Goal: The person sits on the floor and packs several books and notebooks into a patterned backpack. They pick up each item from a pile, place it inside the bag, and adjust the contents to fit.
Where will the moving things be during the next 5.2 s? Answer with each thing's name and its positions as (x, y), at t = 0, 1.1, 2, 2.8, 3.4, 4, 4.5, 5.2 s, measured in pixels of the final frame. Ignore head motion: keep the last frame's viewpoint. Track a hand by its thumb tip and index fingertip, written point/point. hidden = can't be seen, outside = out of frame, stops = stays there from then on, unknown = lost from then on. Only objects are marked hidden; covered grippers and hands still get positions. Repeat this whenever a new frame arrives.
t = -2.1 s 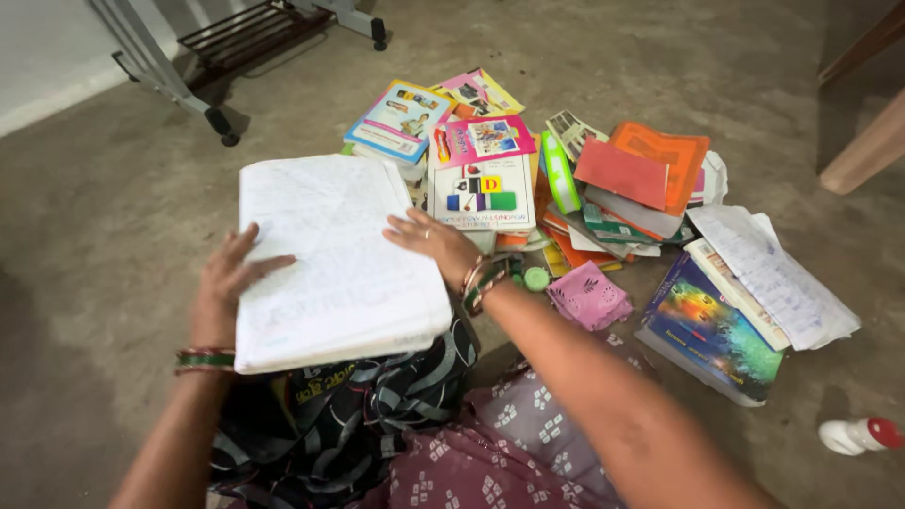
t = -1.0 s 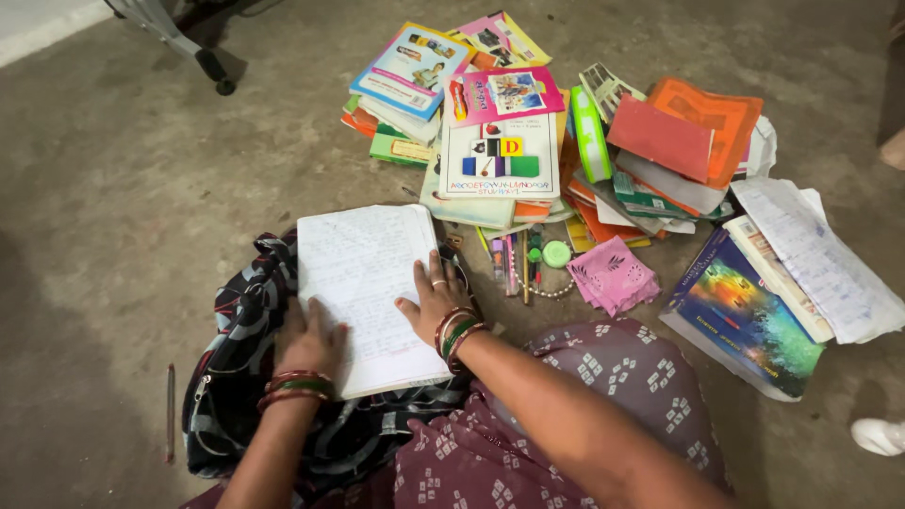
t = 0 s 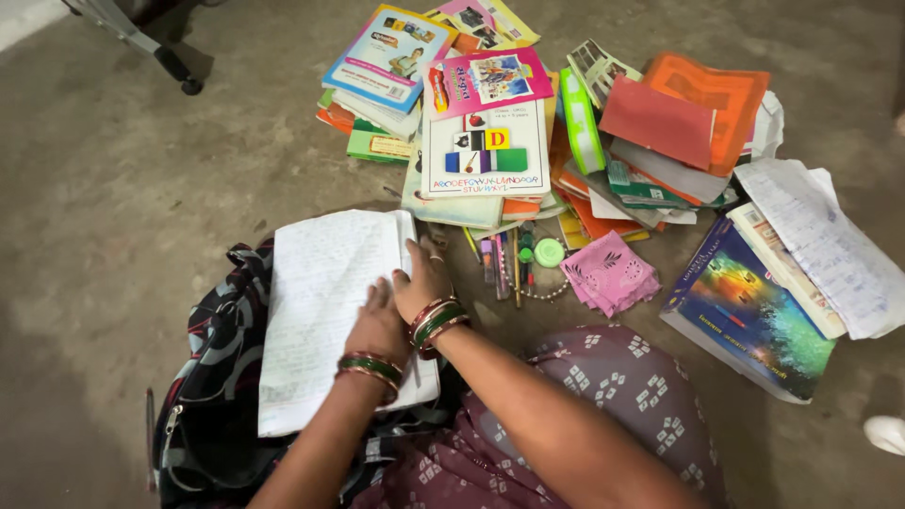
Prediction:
white coverless notebook: (345, 320) (360, 318) (360, 319) (356, 306) (350, 298) (349, 326) (311, 310) (343, 278)
left hand: (412, 315)/(409, 273) (402, 280)/(393, 252) (386, 236)/(388, 221) (292, 352)/(297, 345) (280, 332)/(302, 329) (275, 353)/(301, 351) (273, 338)/(285, 320) (310, 330)/(308, 318)
right hand: (399, 270)/(410, 241) (393, 263)/(407, 246) (393, 255)/(406, 224) (343, 424)/(332, 346) (385, 349)/(336, 312) (402, 362)/(344, 354) (410, 312)/(426, 246) (464, 282)/(418, 259)

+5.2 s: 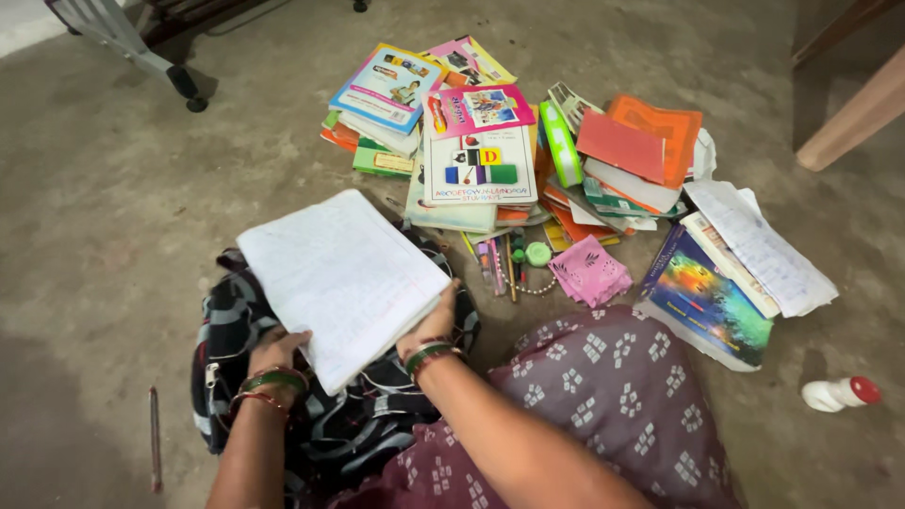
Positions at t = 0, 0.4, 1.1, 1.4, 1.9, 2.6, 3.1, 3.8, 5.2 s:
white coverless notebook: (344, 281) (308, 267) (316, 279) (305, 286) (322, 300) (317, 309) (390, 259) (366, 329) (313, 347)
black patterned backpack: (328, 399) (328, 399) (328, 399) (328, 399) (328, 399) (328, 399) (324, 396) (243, 365) (360, 307)
left hand: (307, 334)/(303, 325) (270, 309)/(275, 306) (274, 315)/(276, 292) (271, 316)/(269, 288) (275, 310)/(280, 299) (266, 323)/(267, 285) (284, 343)/(294, 323) (198, 288)/(212, 269) (256, 263)/(277, 229)
right hand: (459, 280)/(415, 263) (386, 251)/(412, 256) (379, 277)/(376, 259) (381, 282)/(369, 271) (397, 290)/(382, 289) (380, 282)/(362, 286) (435, 237)/(421, 204) (417, 308)/(391, 266) (343, 308)/(338, 290)

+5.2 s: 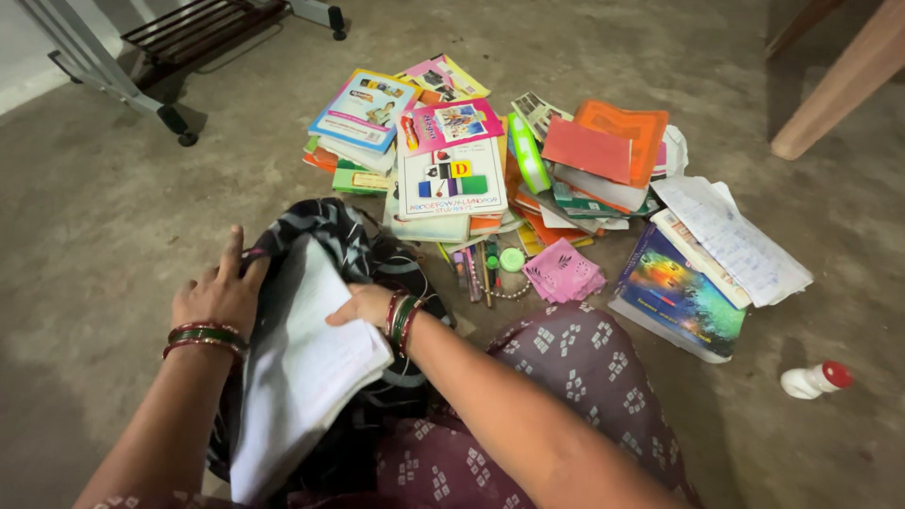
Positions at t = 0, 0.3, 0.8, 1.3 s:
white coverless notebook: (304, 361) (304, 381) (296, 379) (306, 330)
black patterned backpack: (339, 318) (330, 288) (315, 295) (272, 362)
left hand: (242, 284)/(261, 251) (249, 266)/(267, 237) (246, 272)/(271, 242) (337, 380)/(317, 324)
right hand: (330, 321)/(326, 306) (316, 347)/(306, 328) (307, 337)/(299, 320) (345, 279)/(343, 289)

